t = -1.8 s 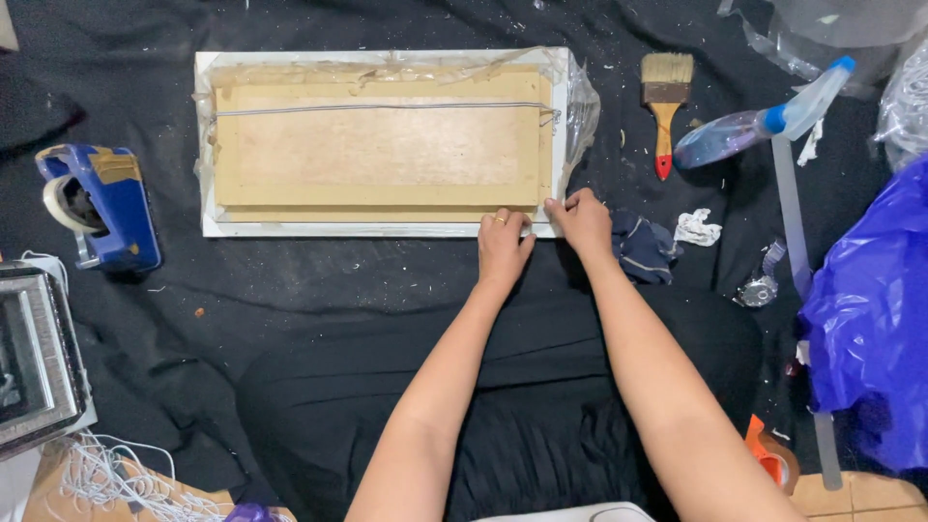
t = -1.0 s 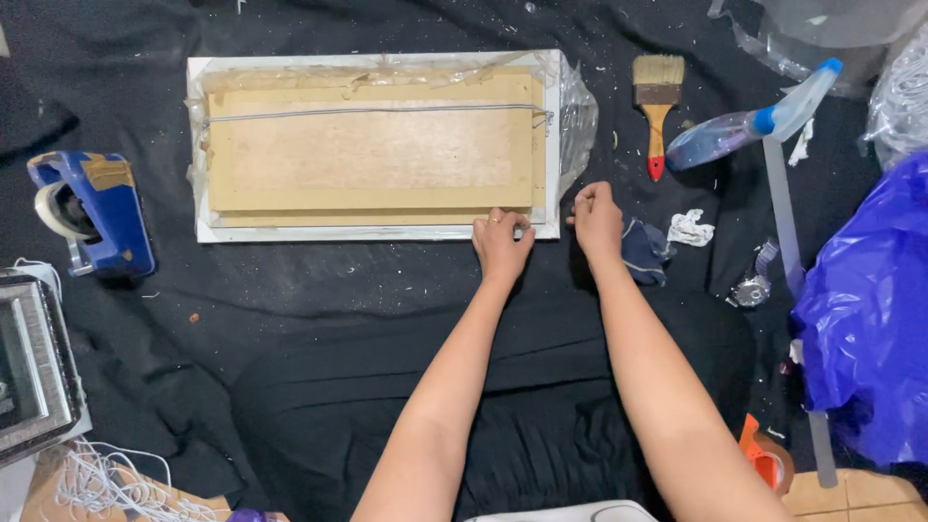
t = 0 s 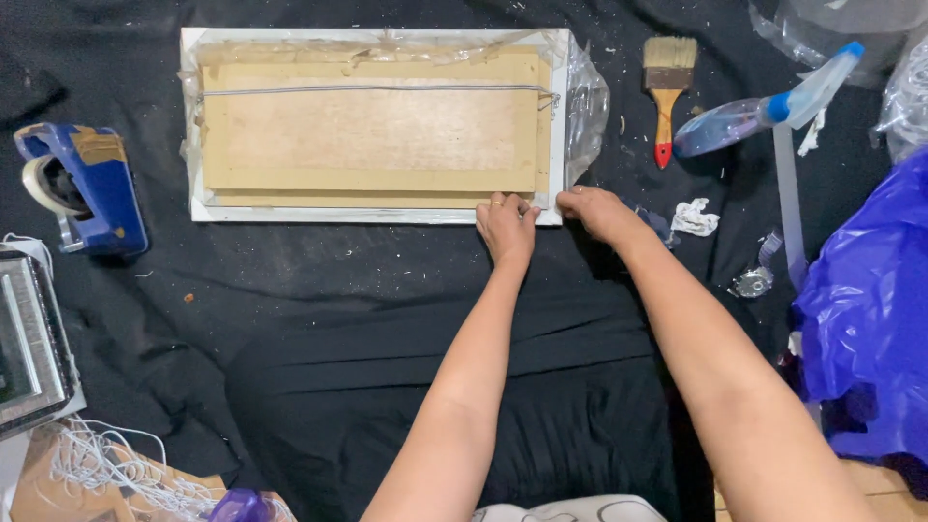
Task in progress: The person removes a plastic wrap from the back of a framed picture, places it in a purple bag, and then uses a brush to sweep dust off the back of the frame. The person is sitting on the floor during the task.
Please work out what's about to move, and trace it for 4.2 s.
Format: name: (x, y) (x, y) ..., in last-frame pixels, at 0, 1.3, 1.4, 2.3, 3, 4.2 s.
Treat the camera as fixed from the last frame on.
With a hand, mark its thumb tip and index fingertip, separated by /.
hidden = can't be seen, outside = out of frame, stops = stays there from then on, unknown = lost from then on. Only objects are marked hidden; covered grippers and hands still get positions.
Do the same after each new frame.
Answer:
clear plastic wrap: (586, 113) (591, 117) (589, 118) (598, 120) (597, 130) (596, 136)
left hand: (538, 210)/(524, 215) (555, 229)/(555, 226) (551, 230)/(551, 225) (525, 228)/(521, 192) (538, 234)/(530, 209) (560, 225)/(563, 216)
right hand: (567, 217)/(562, 210) (564, 204)/(570, 209) (572, 205)/(568, 207) (578, 204)/(571, 192) (606, 189)/(605, 186) (562, 217)/(571, 233)

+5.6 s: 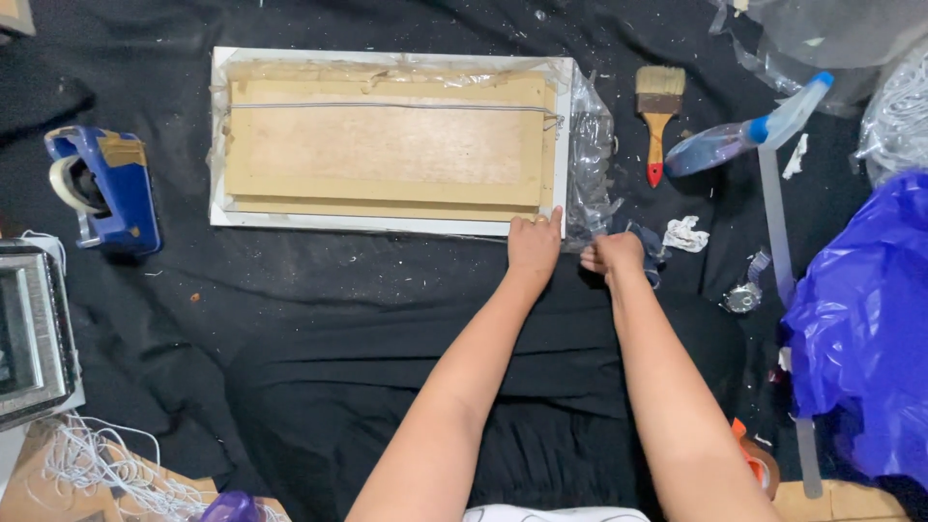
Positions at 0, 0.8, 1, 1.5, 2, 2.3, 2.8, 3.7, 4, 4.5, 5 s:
white picture frame with tan backing: (390, 144) (390, 144) (390, 144) (386, 146) (391, 143) (387, 148) (392, 156) (396, 163) (397, 164) (399, 153) (399, 153)
clear plastic wrap: (589, 160) (586, 158) (585, 151) (592, 136) (600, 121) (590, 165) (577, 56) (596, 131) (596, 131) (455, 59) (418, 4)
left hand: (548, 224)/(559, 209) (534, 248)/(513, 241) (527, 227)/(516, 232) (515, 207)/(513, 218) (504, 225)/(513, 220) (500, 231)/(511, 224) (503, 246)/(511, 233) (520, 246)/(535, 268) (501, 179)/(508, 170) (393, 59)/(398, 59) (336, 25)/outside
right hand: (589, 239)/(591, 242) (561, 239)/(563, 223) (564, 242)/(560, 220) (576, 212)/(578, 179) (649, 59)/(646, 52) (585, 75)/(593, 72) (587, 49)/(588, 38) (582, 158)/(579, 165) (580, 172)/(575, 177) (584, 172)/(570, 181) (594, 168)/(579, 184)

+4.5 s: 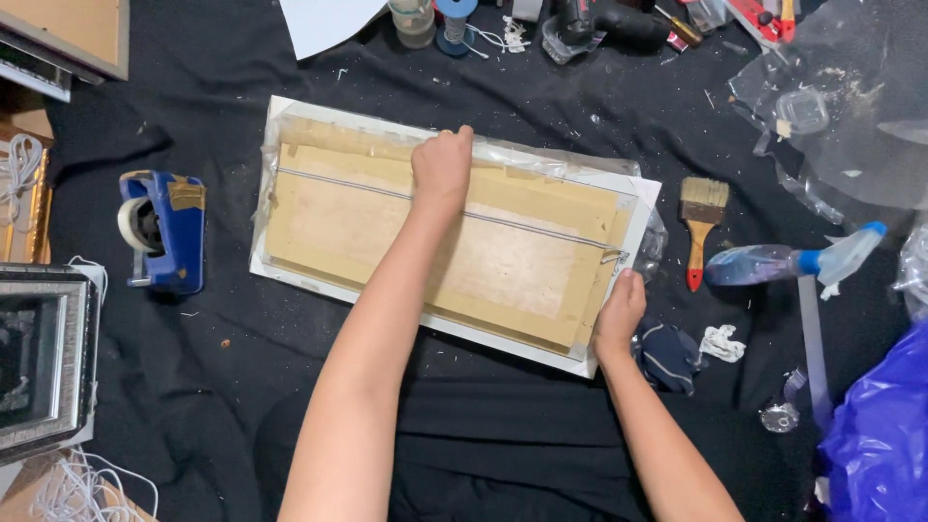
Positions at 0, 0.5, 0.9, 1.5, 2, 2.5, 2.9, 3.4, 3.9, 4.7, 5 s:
white picture frame with tan backing: (450, 232) (451, 233) (465, 231) (494, 235) (497, 232) (534, 250) (533, 268) (523, 278) (527, 276) (519, 280) (514, 283)
clear plastic wrap: (515, 154) (493, 109) (459, 122) (381, 121) (342, 170) (342, 170) (342, 170) (342, 170) (356, 172) (355, 165) (183, 212)
left hand: (456, 147)/(461, 146) (412, 115)/(391, 62) (358, 173)/(352, 155) (236, 148)/(253, 154) (285, 226)/(300, 227) (312, 252)/(318, 249) (312, 252)/(310, 262) (313, 263)/(327, 265) (319, 255)/(325, 256) (220, 233)/(217, 231) (25, 315)/(20, 316)
right hand: (627, 272)/(611, 277) (638, 272)/(620, 282) (653, 271)/(638, 286) (680, 269)/(663, 269) (687, 265)/(674, 258) (747, 272)/(722, 267) (756, 280)/(729, 273) (730, 271)/(740, 267) (471, 189)/(500, 199) (479, 194)/(495, 204) (476, 192)/(492, 204)

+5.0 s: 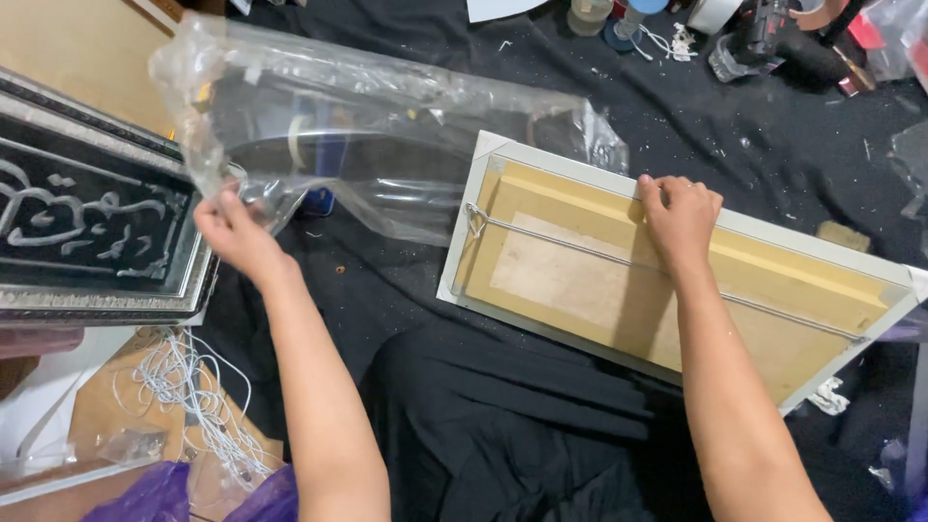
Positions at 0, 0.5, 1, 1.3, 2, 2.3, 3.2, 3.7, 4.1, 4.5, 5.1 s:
white picture frame with tan backing: (660, 273) (648, 267) (637, 260) (633, 265) (644, 273) stops
clear plastic wrap: (384, 130) (417, 174) (385, 195) (359, 232) (318, 247) (322, 263) (336, 248) (219, 344) (180, 442) (186, 451) (269, 363)
purple plastic bag: (167, 497) (167, 497) (167, 497) (167, 497) (167, 497) (167, 497) (167, 497) (167, 497) (167, 497) (167, 497) outside
left hand: (225, 190)/(218, 190) (377, 289)/(322, 255) (334, 256)/(330, 262) (272, 336)/(269, 341) (296, 357)/(268, 358) (339, 341)/(292, 333) (261, 393)/(233, 414) (228, 394)/(249, 394) (245, 440)/(217, 437) (238, 460)/(196, 451) outside
right hand: (643, 178)/(649, 194) (639, 167)/(643, 180) (634, 163)/(640, 184) (624, 167)/(631, 191) (585, 159)/(612, 146) (439, 232)/(459, 213) (431, 151)/(436, 143) (283, 400)/(254, 393) (251, 503)/(235, 474) (296, 514)/(212, 454) (293, 379)/(294, 360)

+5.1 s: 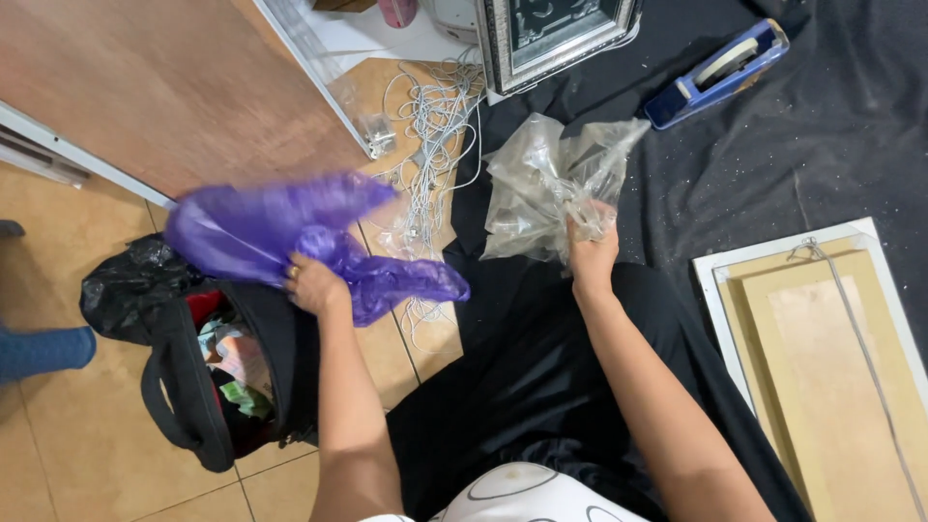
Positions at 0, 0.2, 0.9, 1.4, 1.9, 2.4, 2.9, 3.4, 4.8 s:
clear plastic wrap: (558, 186) (603, 159) (900, 166) (871, 206) (747, 199) (680, 210) (713, 187) hidden hidden
purple plastic bag: (297, 239) (371, 213) (582, 166) (583, 180) (614, 176) (649, 137) (720, 134) (681, 167) (313, 215)
left hand: (311, 264)/(291, 256) (370, 228)/(366, 215) (537, 197)/(506, 146) (664, 178)/(680, 147) (683, 103)/(730, 71) (714, 66)/outside (756, 188)/(862, 89) (778, 129)/outside (345, 229)/(311, 212)
right hand: (569, 213)/(582, 203) (614, 200)/(638, 191) (892, 222)/(914, 222) (843, 249)/(894, 263) (749, 239)/(782, 231) (718, 227)/(707, 216) (731, 158)/(732, 151) (671, 215)/(707, 182) (401, 235)/(380, 217)

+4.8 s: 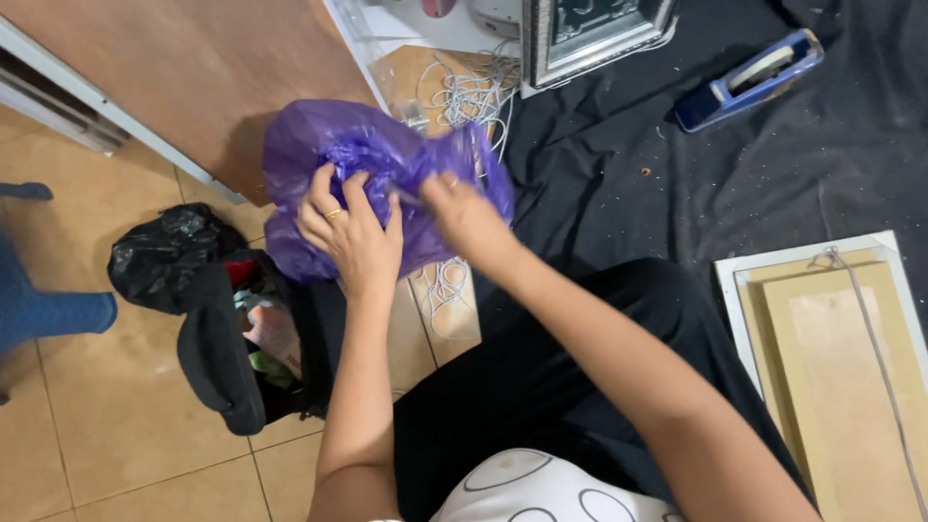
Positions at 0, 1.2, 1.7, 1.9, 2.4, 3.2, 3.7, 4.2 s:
white picture frame with tan backing: (841, 399) (841, 399) (841, 399) (862, 418) (905, 413) (876, 383) (846, 376) (846, 376)
purple plastic bag: (370, 181) (454, 232) hidden hidden hidden hidden hidden hidden
left hand: (392, 201)/(364, 180) (628, 226)/(624, 211) (763, 241)/(749, 232) (759, 240)/(744, 230) (785, 231)/(747, 231) (818, 228)/(792, 245) (798, 289)/(763, 266) (771, 386)/(742, 374)
right hand: (443, 212)/(424, 192) (872, 378)/(872, 365) outside outside outside outside outside outside

